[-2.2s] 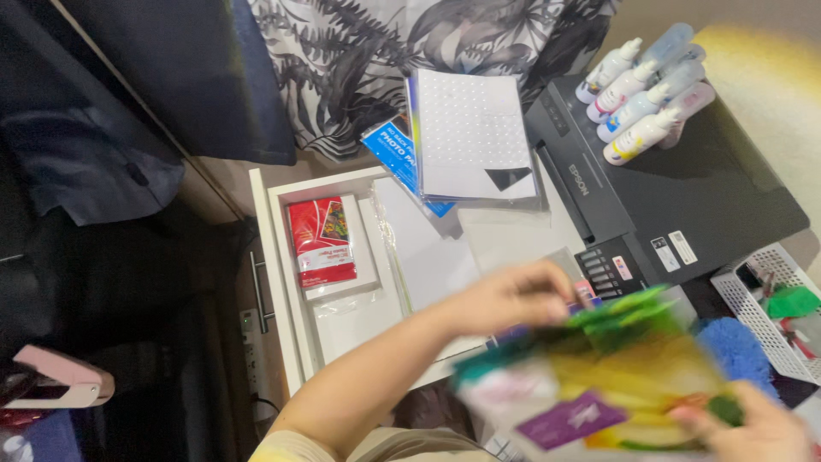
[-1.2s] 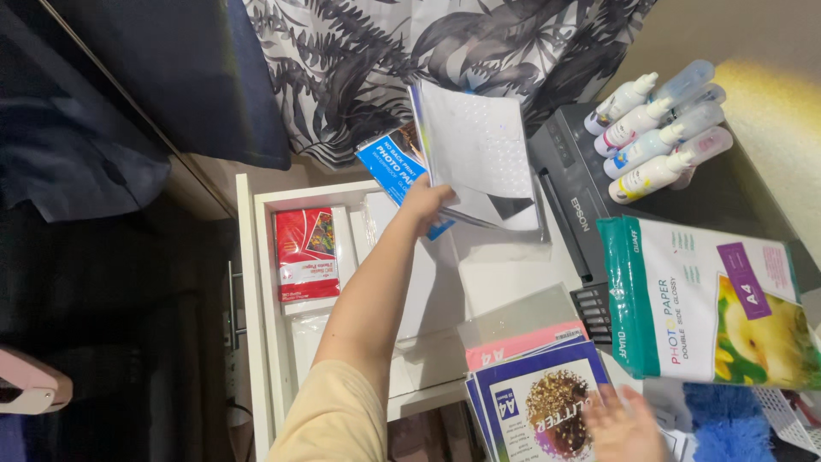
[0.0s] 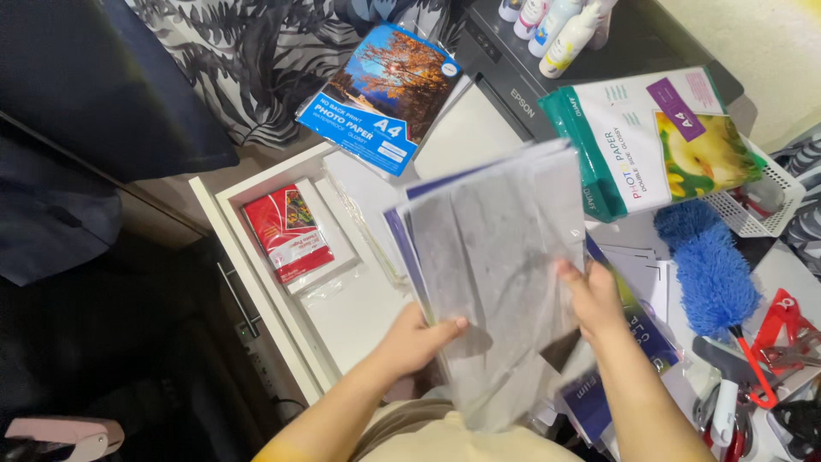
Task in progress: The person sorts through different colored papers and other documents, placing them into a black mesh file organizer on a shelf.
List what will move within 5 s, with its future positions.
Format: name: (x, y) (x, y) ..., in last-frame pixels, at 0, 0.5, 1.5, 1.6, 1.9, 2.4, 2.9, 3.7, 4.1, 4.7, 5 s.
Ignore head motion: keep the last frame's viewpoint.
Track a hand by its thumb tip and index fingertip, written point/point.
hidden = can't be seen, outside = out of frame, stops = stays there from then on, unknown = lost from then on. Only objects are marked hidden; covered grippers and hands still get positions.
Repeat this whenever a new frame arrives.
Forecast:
stack of dotted holographic sheet packs: (500, 276) (584, 319) (575, 269) stops
blue A4 photo paper pack with autumn tree: (381, 99) (381, 99) (381, 99) (381, 99) (394, 82) (372, 142) (420, 220) (530, 245) (465, 270) (383, 309) (400, 279)
white paper in clear plastic sleeve: hidden hidden hidden hidden hidden hidden hidden (470, 232) (410, 284) (357, 272) (329, 265)
left hand: (462, 325)/(460, 305) (558, 383)/(545, 387) (513, 297)/(500, 315) (446, 235)/(442, 252) (380, 150)/(375, 152) (389, 220)/(376, 202) (422, 367)/(429, 343) (461, 348)/(470, 334) (406, 340)/(437, 317) (350, 340)/(353, 308) (321, 324)/(346, 292)
right hand: (564, 267)/(564, 259) (630, 308)/(655, 308) (529, 288)/(537, 254) (520, 287)/(526, 257) (521, 289)/(526, 261) (495, 238)/(493, 230) (474, 234)/(455, 233) (589, 243)/(587, 210) (526, 243)/(520, 224) (459, 282)/(477, 243) (480, 268)/(494, 240)

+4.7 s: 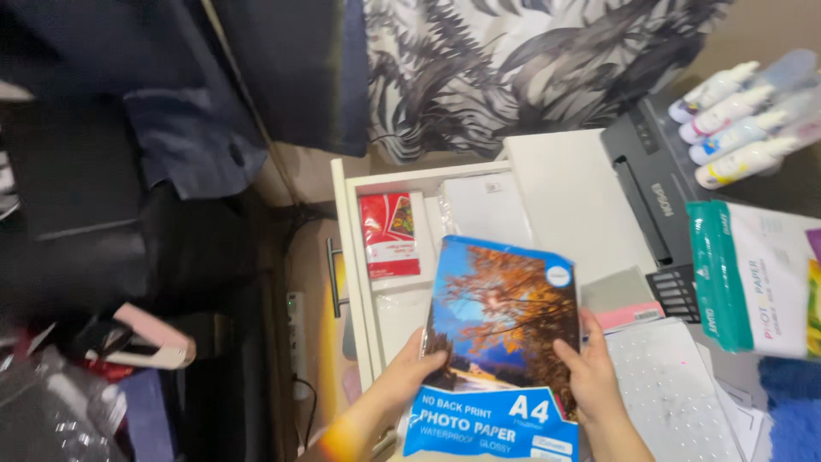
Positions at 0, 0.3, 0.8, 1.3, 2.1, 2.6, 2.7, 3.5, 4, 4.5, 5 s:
teal and white A4 photo paper pack: (766, 280) (766, 280) (766, 280) (766, 280) (766, 280) outside outside outside outside outside outside
blue A4 photo paper pack with autumn tree: (498, 349) (527, 329) outside outside outside hidden hidden hidden hidden hidden outside
white paper in clear plastic sleeve: (467, 302) (445, 287) (453, 323) (511, 343) (608, 395) (611, 413) (612, 422) (572, 413) (568, 435) (742, 437) outside
left hand: (449, 364)/(450, 334) (434, 340)/(452, 317) (401, 337)/(400, 301) (453, 364)/(433, 327) (541, 395)/(530, 361) (547, 406)/(557, 401) (550, 414)/(559, 397) (539, 424)/(536, 401) outside/(554, 444) outside outside/(760, 436)
right hand: (561, 348)/(585, 317) (586, 343)/(604, 321) outside outside (819, 348)/(811, 319) outside outside outside outside outside outside

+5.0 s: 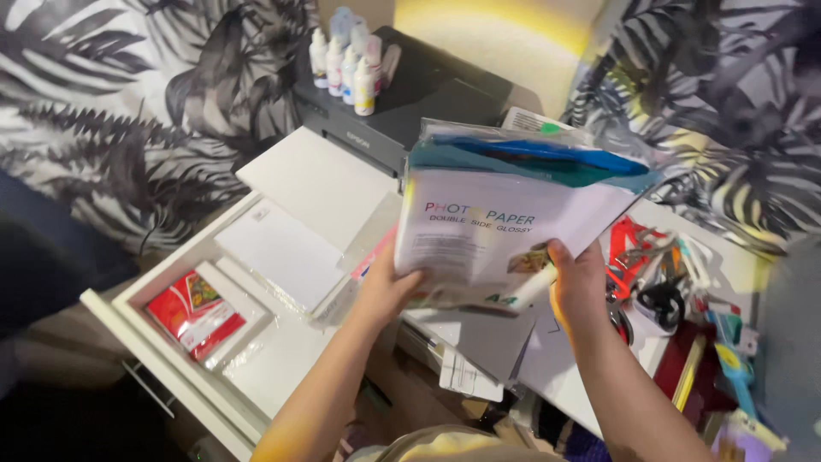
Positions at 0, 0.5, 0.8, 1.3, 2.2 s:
teal and white A4 photo paper pack: (500, 225) (482, 230) (518, 268) outside outside
blue A4 photo paper pack with autumn tree: (552, 154) (528, 178) (588, 208) hidden hidden
left hand: (435, 284)/(418, 237) (440, 276)/(426, 226) (465, 304)/(454, 272) outside outside
right hand: (552, 247)/(567, 229) (511, 282)/(556, 267) (545, 330)/(584, 327) outside outside

